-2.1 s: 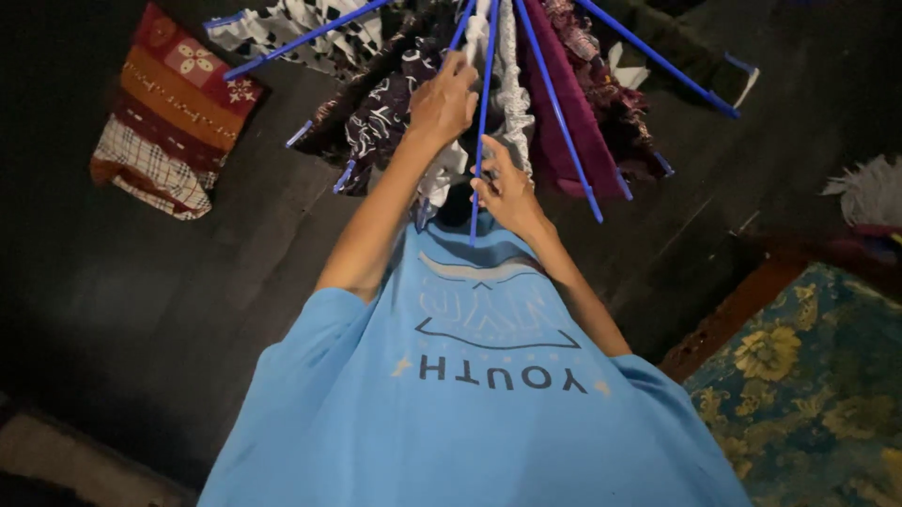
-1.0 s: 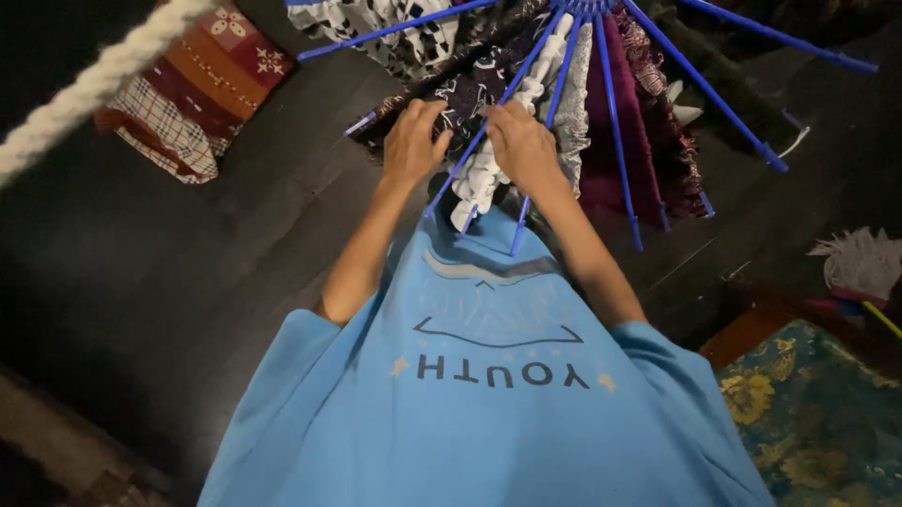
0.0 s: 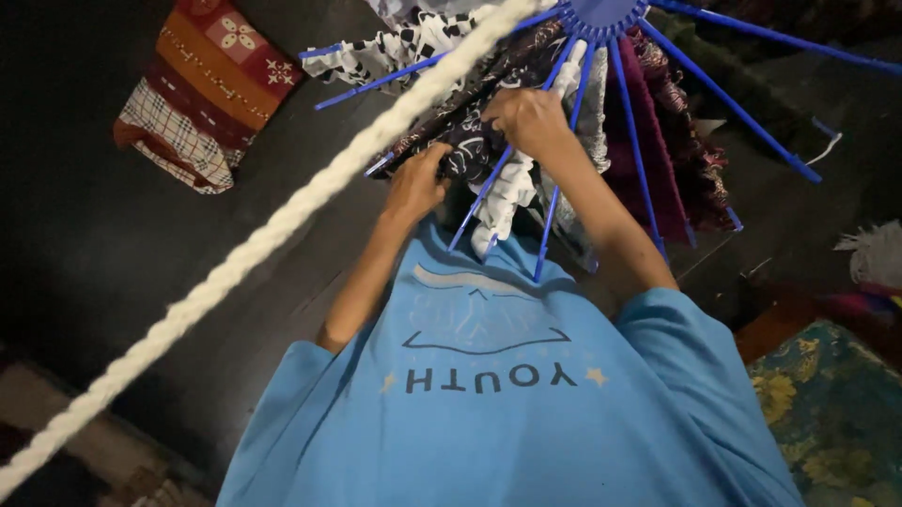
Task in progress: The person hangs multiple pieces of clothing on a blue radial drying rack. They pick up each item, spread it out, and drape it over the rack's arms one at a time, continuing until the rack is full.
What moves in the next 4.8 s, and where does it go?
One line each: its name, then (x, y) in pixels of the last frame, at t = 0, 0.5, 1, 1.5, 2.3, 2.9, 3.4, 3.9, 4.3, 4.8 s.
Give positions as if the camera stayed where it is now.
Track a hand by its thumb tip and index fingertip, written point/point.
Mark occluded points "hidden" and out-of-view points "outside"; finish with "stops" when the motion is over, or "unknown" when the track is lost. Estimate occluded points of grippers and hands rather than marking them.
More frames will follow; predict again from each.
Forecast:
dark garment with white squiggles: (472, 141) (487, 126) (479, 137) stops
white garment with black squares: (402, 54) (402, 54) (417, 55) (427, 46) (435, 52) (433, 53) (440, 53) (457, 48) (466, 46) (436, 56)
left hand: (444, 184)/(450, 149) (445, 186)/(448, 155) (395, 95)/(374, 81) (394, 58)/(396, 33) (385, 61)/(394, 44) (375, 68)/(358, 33) (412, 66)/(399, 29) (438, 56)/(444, 37) (460, 50)/(462, 24) (433, 84)/(435, 82)
right hand: (493, 120)/(486, 125) (573, 68)/(534, 62) (501, 16)/(497, 13) (480, 15)/(469, 12) (475, 15)/(476, 20) (493, 22)/(481, 13) (494, 24)/(491, 16) (529, 25)/(512, 15) (501, 43)/(493, 37) (556, 53)/(552, 52)

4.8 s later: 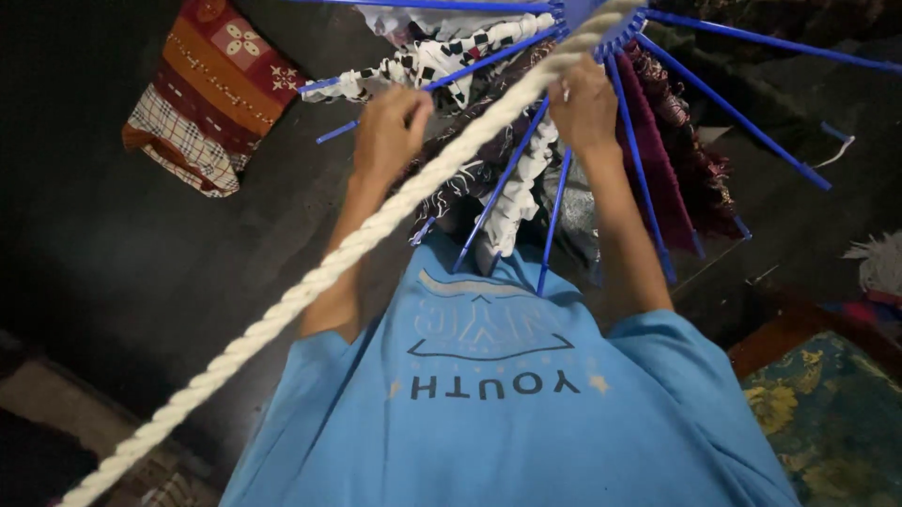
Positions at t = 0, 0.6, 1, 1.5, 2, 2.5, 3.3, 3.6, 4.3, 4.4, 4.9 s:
blue radial drying rack: (598, 20) (598, 20) (598, 20) (598, 20) (598, 20) (605, 79) (579, 95) (580, 110) (601, 102) (598, 98) (588, 77)
dark garment with white squiggles: (458, 186) (501, 145) (491, 165) (503, 153) (501, 165) stops
white ruffled garment: (519, 190) (519, 190) (519, 190) (531, 179) (546, 162) (544, 168) (500, 162) stops
grey speckled garment: (575, 204) (575, 204) (575, 204) (575, 204) (596, 138) (588, 181) (588, 181) (600, 186) (596, 193) stops
red patterned garment: (691, 141) (691, 141) (691, 141) (691, 141) (691, 141) (691, 141) (672, 164) (662, 163) (630, 181) (626, 177) (612, 177)
left hand: (430, 102)/(432, 99) (493, 131)/(490, 108) (511, 127)/(531, 92) (506, 131)/(510, 101) (544, 174)/(555, 156) (541, 184)/(554, 165) (579, 219)/(587, 204) (636, 200)/(640, 189) (647, 161)/(647, 140) (643, 153)/(640, 131) (625, 113)/(627, 93)
right hand: (555, 69)/(551, 68) (535, 118)/(535, 97) (533, 130)/(530, 99) (550, 143)/(555, 109) (567, 178)/(577, 158) (636, 197)/(640, 185) (701, 219)/(710, 205) (692, 235)/(693, 223) (654, 249)/(657, 235) (648, 249)/(652, 236) (625, 246)/(633, 242)

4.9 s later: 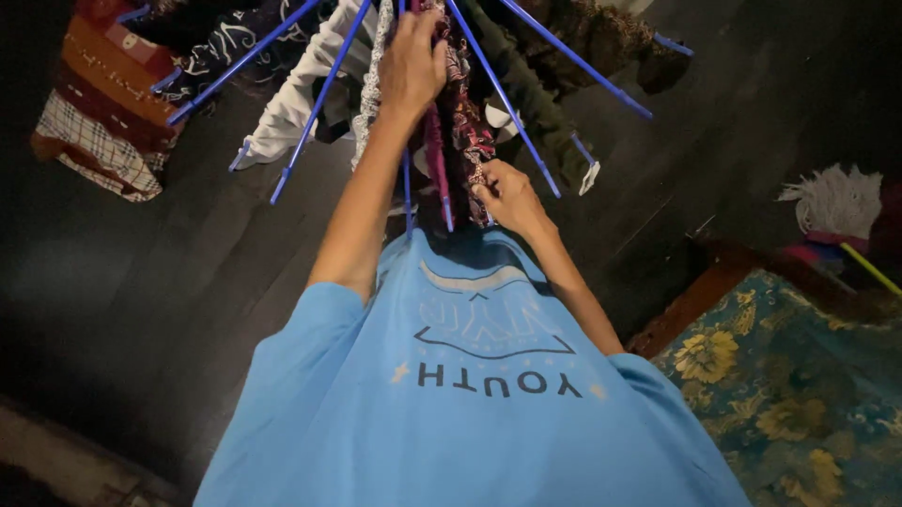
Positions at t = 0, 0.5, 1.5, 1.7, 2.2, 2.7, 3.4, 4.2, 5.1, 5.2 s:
grey speckled garment: (371, 87) (371, 87) (371, 87) (371, 87) (375, 100) (379, 101) (371, 121) stops
red patterned garment: (468, 120) (465, 116) (459, 117) (456, 122) (460, 119) (459, 111) (456, 103) (455, 111) (455, 103) (474, 97)
dark olive garment: (533, 92) (533, 92) (533, 92) (533, 92) (533, 92) (533, 92) (533, 92) (533, 92) (521, 113) (522, 111)
left hand: (445, 43)/(441, 21) (447, 33)/(445, 14) (447, 144)/(452, 125) (413, 127)/(414, 111) (380, 121)/(385, 117) (372, 113)/(366, 99) (387, 66)/(378, 52) (298, 86)/(301, 82) (474, 141)/(474, 132) (490, 135)/(492, 128)
right hand: (477, 185)/(484, 180) (473, 192)/(476, 183) (464, 192)/(472, 176) (464, 191)/(471, 175) (469, 190)/(476, 182) (469, 191)/(476, 183) (468, 188)/(476, 182) (469, 192)/(477, 185) (551, 175)/(562, 153) (555, 174)/(561, 161)

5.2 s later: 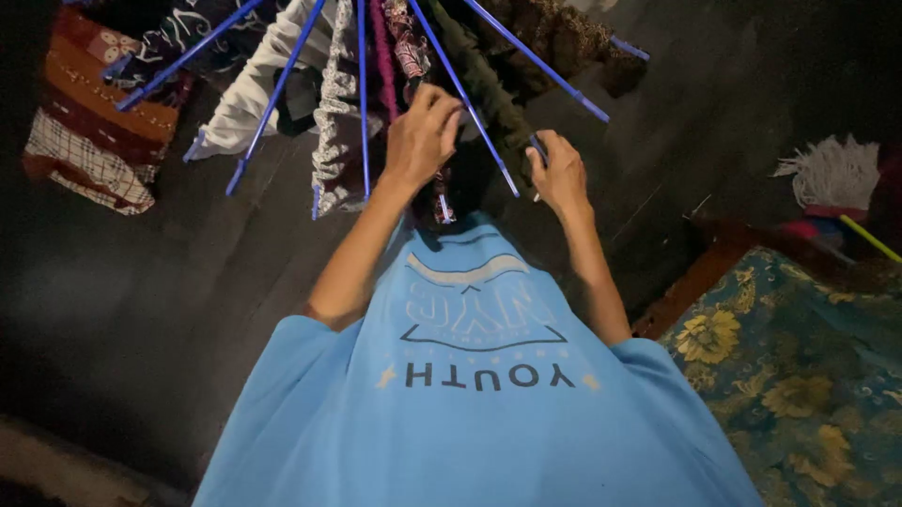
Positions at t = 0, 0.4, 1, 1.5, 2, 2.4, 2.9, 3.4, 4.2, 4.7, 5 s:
blue radial drying rack: (361, 6) (368, 12) outside outside outside outside outside outside outside stops
dark olive garment: (486, 87) (496, 80) (488, 106) (481, 110) (486, 126) stops
brown patterned garment: (552, 31) (552, 31) (552, 31) (552, 31) (552, 31) (526, 29) (516, 27) (510, 41) (510, 51) (505, 54) (510, 59)
left hand: (456, 114)/(458, 107) (495, 110)/(503, 96) (454, 59)/(455, 52) (441, 33)/(440, 7) (513, 27)/(518, 17) (522, 41)/(526, 20) (493, 26)/outside (491, 34)/(500, 34) (482, 13)/(466, 6) outside (476, 4)/outside
right hand: (531, 153)/(536, 140) (529, 148)/(539, 115) (520, 156)/(520, 132) (515, 164)/(515, 147) (577, 135)/(569, 128) (596, 89)/(592, 70) (591, 95)/(588, 80) (584, 109)/(580, 93) (579, 125)/(574, 108) (567, 132)/(569, 106) (560, 126)/(560, 98)

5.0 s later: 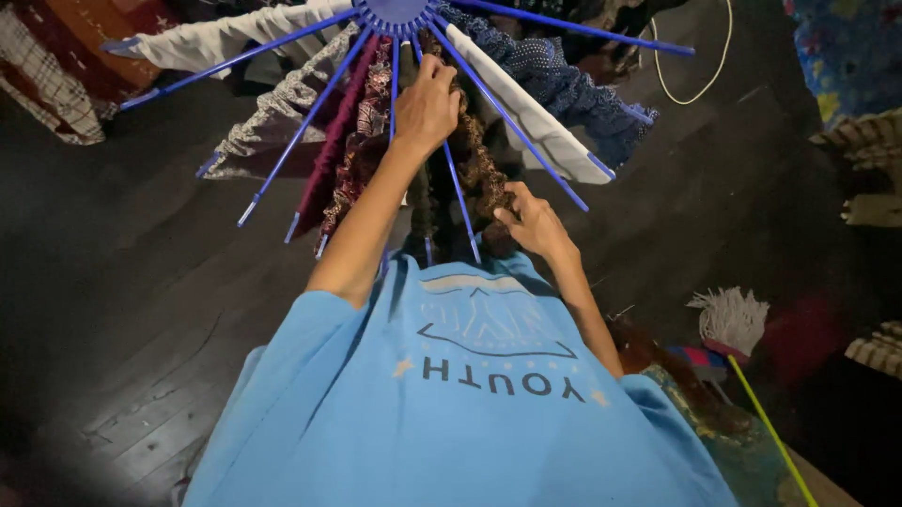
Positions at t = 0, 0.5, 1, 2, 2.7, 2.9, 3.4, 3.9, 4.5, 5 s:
dark olive garment: (423, 190) (423, 190) (423, 190) (423, 190) (423, 190) (423, 190) (423, 190) (423, 190) (423, 190) (409, 158)
brown patterned garment: (472, 141) (472, 139) (467, 131) (465, 131) (463, 120) (459, 122) (462, 124) (460, 117) (445, 112) (401, 103)
left hand: (456, 87)/(449, 79) (442, 84)/(442, 61) (460, 134)/(467, 114) (443, 102)/(448, 77) (440, 71)/(444, 68) (445, 85)/(444, 82) (447, 122)/(445, 123) (446, 118)/(450, 117) (403, 93)/(409, 85) (399, 181)/(398, 175)
right hand: (499, 211)/(507, 187) (491, 208)/(505, 181) (480, 179)/(486, 156) (462, 130)/(455, 100) (465, 109)/(457, 94) (464, 118)/(454, 92) (472, 130)/(466, 116) (477, 123)/(465, 110) (471, 129)/(469, 129) (431, 184)/(417, 153)

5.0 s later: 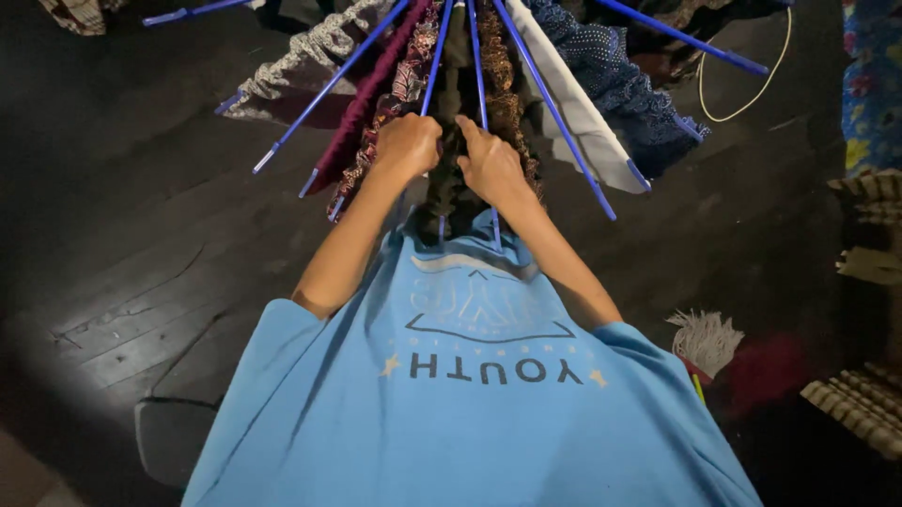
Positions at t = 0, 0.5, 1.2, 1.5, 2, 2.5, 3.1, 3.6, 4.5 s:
dark olive garment: (448, 127) (452, 135) (452, 148) (454, 140) (455, 111) (458, 126) (441, 141) (438, 138) (432, 169)
left hand: (429, 146)/(429, 140) (433, 120)/(437, 123) (447, 76)/(441, 86) (451, 66)/(455, 53) (465, 19)/(464, 19) (431, 95)/(446, 82) (430, 96)/(443, 94) (425, 125)/(441, 107) (428, 122)/(434, 124)
right hand: (462, 156)/(455, 122) (463, 143)/(465, 89) (467, 83)/(470, 32) (473, 79)/(477, 77) (459, 106)/(463, 82) (464, 116)/(466, 89) (469, 104)/(467, 94) (463, 147)/(462, 118) (470, 134)/(467, 117)

